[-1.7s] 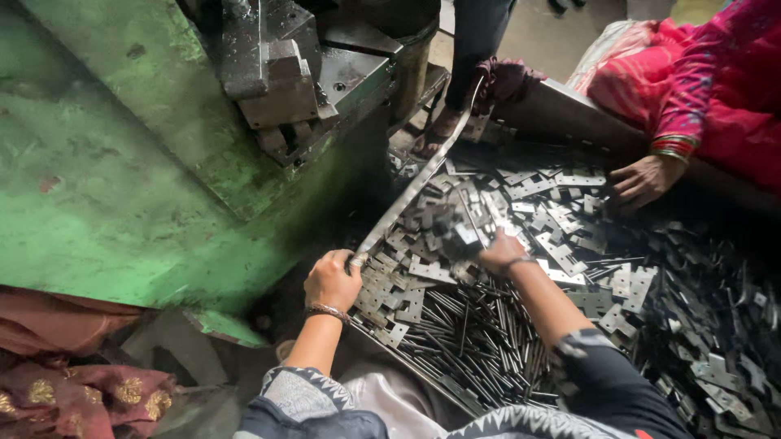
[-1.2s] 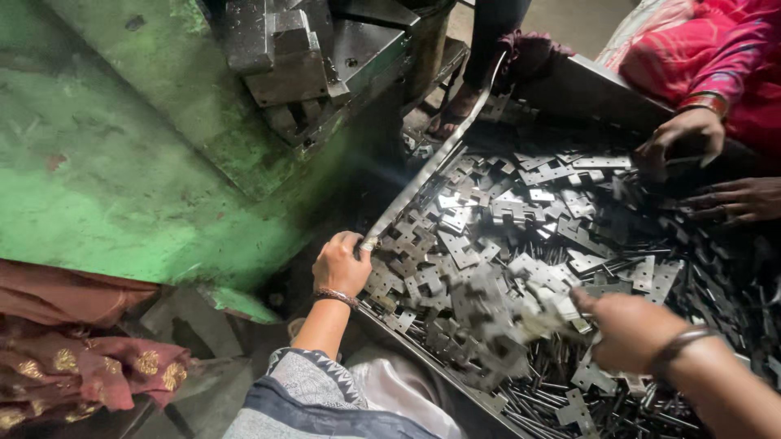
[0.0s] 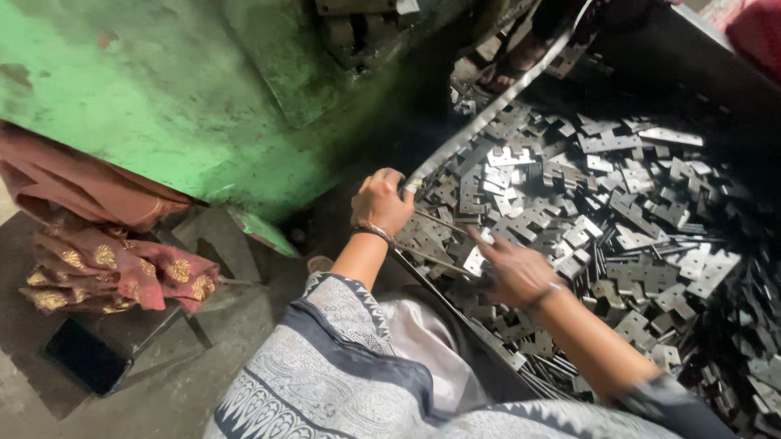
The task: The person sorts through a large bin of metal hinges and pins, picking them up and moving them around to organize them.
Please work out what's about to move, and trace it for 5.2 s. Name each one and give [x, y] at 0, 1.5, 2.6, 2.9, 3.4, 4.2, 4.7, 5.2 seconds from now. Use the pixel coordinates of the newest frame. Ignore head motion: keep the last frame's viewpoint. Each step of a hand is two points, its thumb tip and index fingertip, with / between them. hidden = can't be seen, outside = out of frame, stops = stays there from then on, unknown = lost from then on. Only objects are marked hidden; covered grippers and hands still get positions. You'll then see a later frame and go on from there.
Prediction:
U-shaped metal rod: [437, 241] [480, 202] [524, 232] [455, 206] [512, 283] [441, 232] [482, 318] [577, 350]
left hand: [410, 189]/[401, 180] [403, 193]/[395, 183] [404, 185]/[393, 177] [402, 187]/[390, 180] [400, 189]/[388, 183] [404, 198]/[396, 186] [396, 186]/[387, 177] [391, 182]/[382, 173]
right hand: [498, 290]/[479, 223] [485, 239]/[487, 249] [548, 269]/[568, 216] [479, 247]/[497, 203] [591, 339]/[566, 278] [475, 270]/[481, 225] [575, 365]/[548, 300] [669, 421]/[645, 348]

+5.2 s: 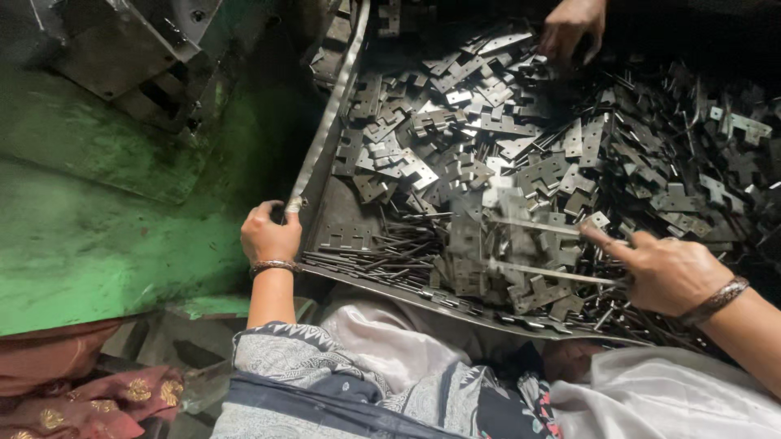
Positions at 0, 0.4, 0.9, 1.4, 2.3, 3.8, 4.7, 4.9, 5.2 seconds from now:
U-shaped metal rod: [549, 250] [562, 202] [411, 143] [314, 129] stops
steel hinge leaf: hidden hidden hidden hidden hidden [685, 281] [734, 283] outside outside
steel hinge leaf: hidden hidden hidden hidden hidden [609, 299] [725, 260] outside outside
left hand: [290, 205]/[278, 202] [273, 199]/[258, 200] [265, 208]/[255, 204] [257, 218]/[234, 216] [526, 253]/[549, 222] [590, 296]/[603, 290] [672, 306]/[672, 262] [575, 270]/[591, 235] [588, 239]/[604, 224]
right hand: [630, 280]/[581, 227] [621, 255]/[611, 194] [426, 189]/[428, 180] [364, 182]/[368, 173] [715, 287]/[704, 257] [705, 292]/[711, 271] [768, 294]/[761, 269] outside outside

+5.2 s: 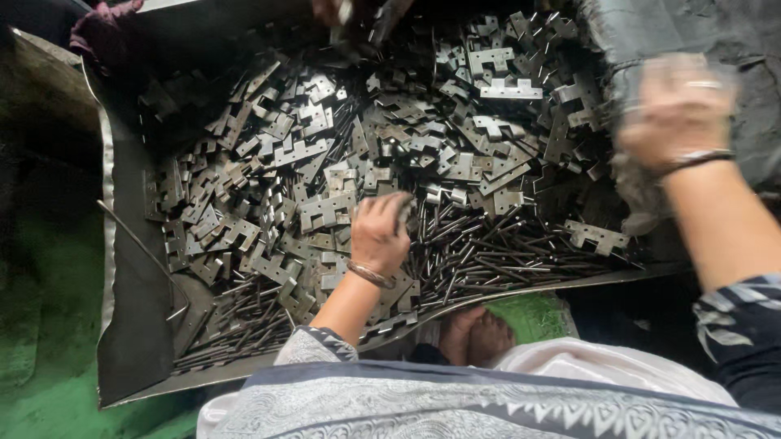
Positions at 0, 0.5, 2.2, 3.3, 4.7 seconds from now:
steel hinge leaf: [712, 80] [691, 91] hidden hidden hidden
steel hinge leaf: [712, 75] [696, 89] hidden hidden hidden
steel hinge leaf: [397, 207] [346, 205] hidden hidden hidden
steel hinge leaf: hidden hidden hidden [458, 225] [435, 214]
steel hinge leaf: hidden hidden [317, 219] [293, 216] [423, 215]
left hand: [399, 217]/[402, 198] [345, 184]/[337, 179] [299, 222]/[296, 214] [317, 214]/[311, 200] [443, 252]/[436, 224]
right hand: [639, 118]/[646, 85] [466, 167]/[444, 143] [652, 107]/[645, 87] [508, 213]/[491, 198] [462, 226]/[445, 188]

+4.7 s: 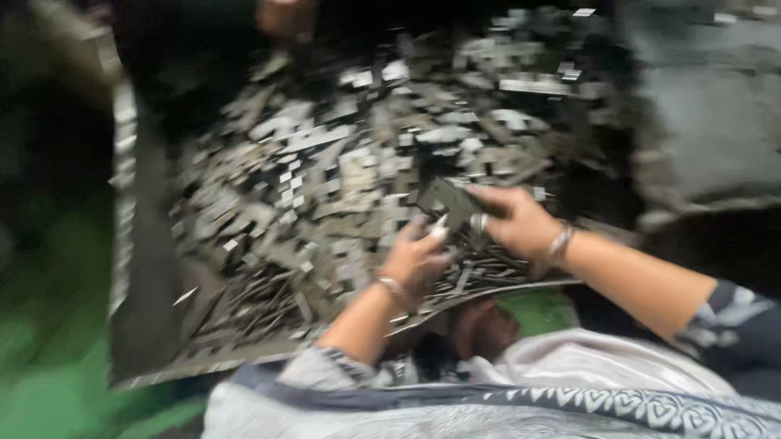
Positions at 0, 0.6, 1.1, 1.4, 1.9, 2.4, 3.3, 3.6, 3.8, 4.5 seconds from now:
steel hinge leaf: [456, 205] [747, 122] [747, 122] [747, 122] [747, 122] hidden hidden hidden hidden hidden
steel hinge leaf: [439, 207] [740, 123] [740, 123] [740, 123] hidden hidden hidden hidden hidden hidden
steel hinge leaf: hidden hidden [538, 186] [542, 181] [517, 166] [543, 177] [458, 229] [629, 124] hidden hidden
steel hinge leaf: hidden hidden [453, 206] [459, 202] [454, 207] [449, 212] [449, 218] [623, 104] hidden hidden
left hand: [454, 246]/[448, 217] [393, 222]/[382, 211] [466, 212]/[451, 196] [449, 214]/[444, 209] [442, 219]/[441, 208] [448, 222]/[433, 213] [452, 203]/[470, 207] [362, 208]/[347, 204] [334, 209]/[333, 204] [304, 183]/[315, 177]
right hand: [476, 220]/[461, 181] [598, 161]/[601, 134] [541, 189]/[554, 187] [562, 185]/[559, 181] [548, 156]/[541, 139] [573, 153]/[569, 133] [482, 250]/[453, 207] [599, 141]/[589, 116] [610, 133]/[618, 96] [411, 215]/[389, 190]

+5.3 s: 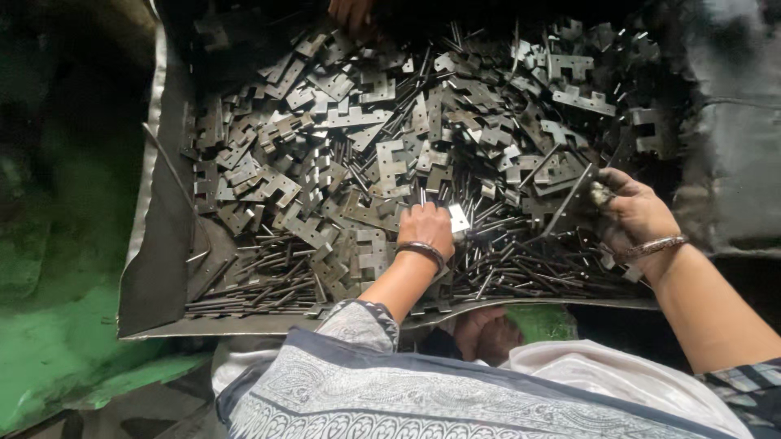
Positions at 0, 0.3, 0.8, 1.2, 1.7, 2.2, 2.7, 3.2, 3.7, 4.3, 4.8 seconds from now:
steel hinge leaf: [570, 200] [607, 215] [545, 198] [477, 236] outside outside outside outside hidden hidden hidden
steel hinge leaf: [455, 219] [460, 222] [443, 246] [472, 234] outside outside outside outside hidden hidden hidden
steel hinge leaf: hidden hidden hidden hidden hidden [456, 225] [403, 209] [419, 242] [445, 238] [420, 257] [445, 233]
steel hinge leaf: hidden hidden hidden hidden hidden hidden hidden hidden [504, 192] [509, 196] [456, 238]
left hand: [444, 236]/[440, 222] [445, 244]/[438, 226] [463, 248]/[473, 234] [460, 215]/[493, 214] [418, 273]/[433, 257] [466, 241]/[472, 233] [393, 185]/[405, 167] [419, 222]/[426, 210] [447, 230]/[456, 209] [440, 255]/[444, 239] [440, 217]/[459, 209]
right hand: [587, 198]/[584, 179] [597, 195]/[591, 192] [539, 219]/[541, 186] [510, 257]/[486, 212] outside [568, 168]/[548, 137] [532, 171]/[519, 156] [521, 191]/[524, 176] [508, 205]/[512, 188] [518, 222]/[516, 179] [479, 265]/[453, 219]

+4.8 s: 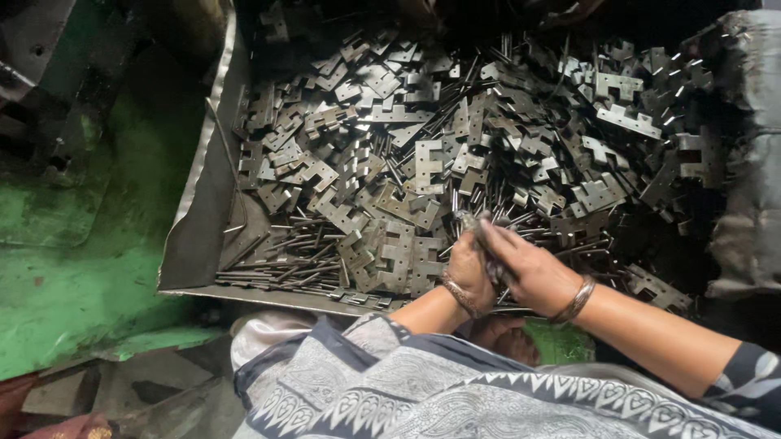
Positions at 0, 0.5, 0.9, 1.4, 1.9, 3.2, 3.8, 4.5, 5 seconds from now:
steel hinge leaf: [476, 238] outside outside hidden hidden hidden hidden hidden hidden
steel hinge leaf: [488, 244] outside outside hidden hidden hidden hidden hidden hidden
steel hinge leaf: hidden hidden hidden [477, 206] [496, 212] [527, 227] outside outside outside
steel hinge leaf: hidden hidden hidden hidden [654, 207] [554, 239] outside outside outside
steel hinge leaf: hidden hidden hidden hidden hidden hidden hidden [446, 156] [484, 219]
steel hinge leaf: hidden hidden hidden hidden hidden hidden hidden [598, 208] [612, 217]
left hand: [473, 221]/[492, 216] [398, 212]/[366, 185] [402, 220]/[367, 199] [456, 212]/[452, 201] [486, 206]/[488, 196] [506, 214]/[540, 222] [454, 242]/[462, 231] [463, 187]/[466, 132] [472, 213]/[468, 207]
right hand: [506, 274]/[486, 225] outside [636, 205]/[613, 183] [603, 234]/[570, 193] [646, 213]/[639, 196] [546, 273]/[532, 219] outside [636, 207]/[614, 170] [658, 214]/[652, 191]

